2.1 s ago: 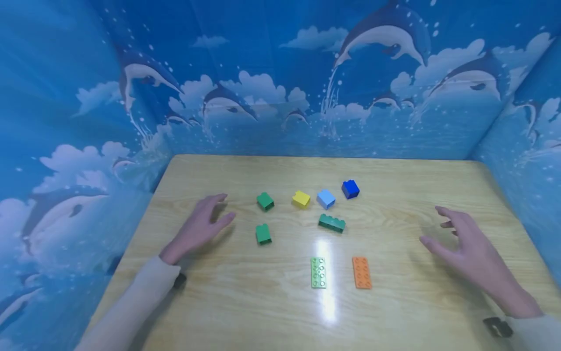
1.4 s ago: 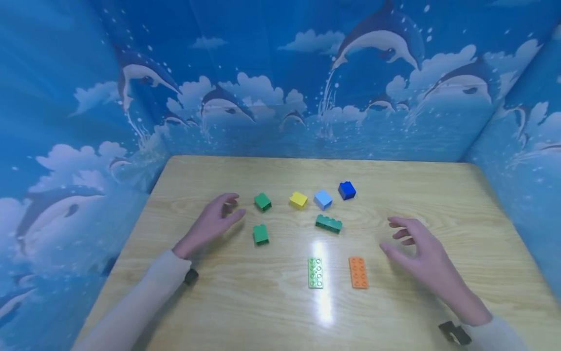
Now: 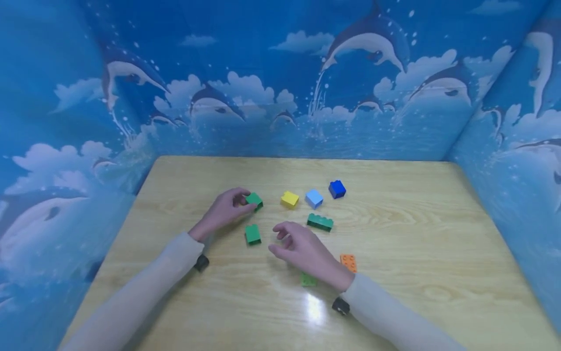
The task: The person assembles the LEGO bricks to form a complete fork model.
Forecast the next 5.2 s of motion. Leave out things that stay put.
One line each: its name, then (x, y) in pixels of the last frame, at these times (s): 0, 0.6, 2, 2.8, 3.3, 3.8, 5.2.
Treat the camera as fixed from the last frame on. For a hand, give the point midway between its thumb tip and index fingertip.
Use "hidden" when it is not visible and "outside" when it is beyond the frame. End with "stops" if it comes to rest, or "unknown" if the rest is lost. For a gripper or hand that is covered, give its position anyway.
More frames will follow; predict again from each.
green square brick: (254, 202) (252, 203) (244, 208) (244, 212) (242, 210) (243, 212) (243, 214)
green square brick: (252, 235) (252, 235) (250, 237) (248, 207) (247, 202) (243, 202) (241, 204)
left hand: (252, 200) (250, 201) (242, 209) stops
right hand: (270, 239) (252, 231) (248, 232) (248, 208) (247, 200) (243, 201) (240, 201)

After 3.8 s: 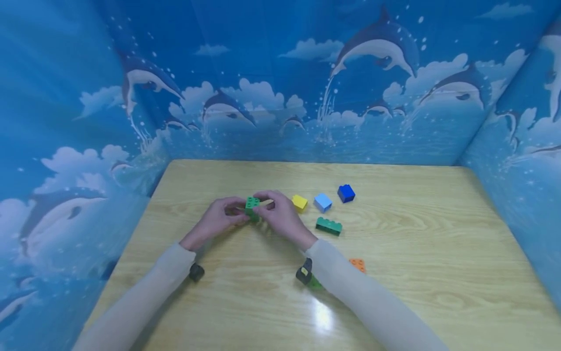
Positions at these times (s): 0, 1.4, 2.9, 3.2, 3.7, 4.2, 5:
left hand: (249, 211) (249, 210) (258, 251) (271, 258) (296, 264) (313, 265) (309, 267)
right hand: (252, 203) (249, 204) (291, 232) (313, 242) (348, 257) (360, 271) (359, 274)

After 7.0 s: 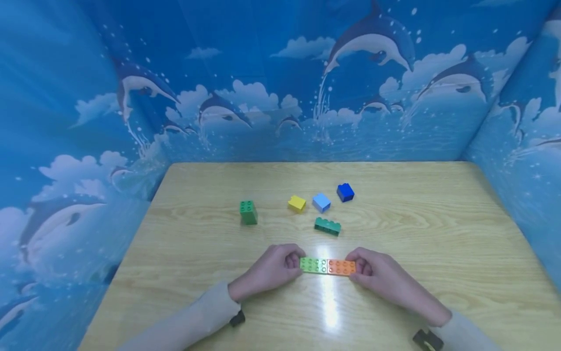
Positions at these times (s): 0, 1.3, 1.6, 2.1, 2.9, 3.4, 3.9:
dark blue square brick: (345, 192) (345, 192) (345, 192) (345, 192) (349, 195) (355, 200) (360, 211)
right hand: (347, 271) (357, 236) (360, 214) (351, 194) (345, 191) (352, 197) (359, 208)

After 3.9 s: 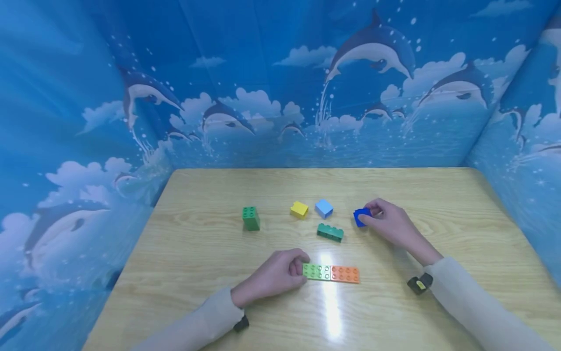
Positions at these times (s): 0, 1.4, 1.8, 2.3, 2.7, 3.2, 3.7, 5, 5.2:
dark blue square brick: (362, 216) (362, 265) (359, 268) (355, 270) stops
right hand: (361, 213) (363, 264) (360, 269) (358, 273) (356, 273) (355, 274) (355, 274) (356, 221) (352, 214)

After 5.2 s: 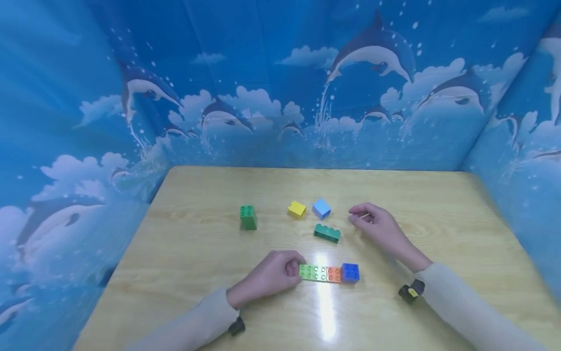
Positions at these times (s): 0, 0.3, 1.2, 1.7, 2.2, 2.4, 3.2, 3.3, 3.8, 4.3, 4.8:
light blue square brick: (321, 209) (321, 209) (323, 208) (329, 209) (333, 210) (333, 212) (335, 222) (335, 223) (334, 235) (332, 253) (330, 264)
right hand: (350, 215) (336, 208) (319, 204) (327, 204) (333, 206) (334, 207) (336, 218) (336, 220) (335, 232) (332, 249) (330, 263)

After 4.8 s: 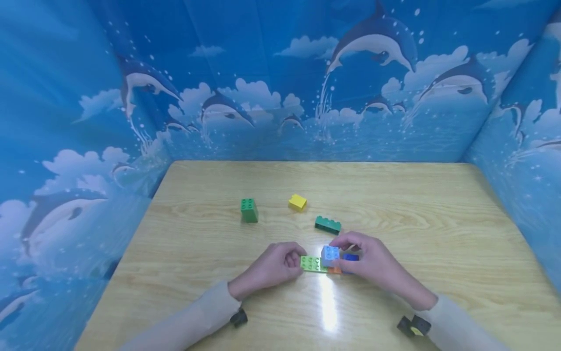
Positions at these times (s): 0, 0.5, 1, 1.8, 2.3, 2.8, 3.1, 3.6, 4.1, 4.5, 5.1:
left hand: (303, 265) (303, 265) (303, 265) (304, 260) (292, 224) (291, 208) (293, 204) (296, 200) (298, 200) (298, 202) (290, 201)

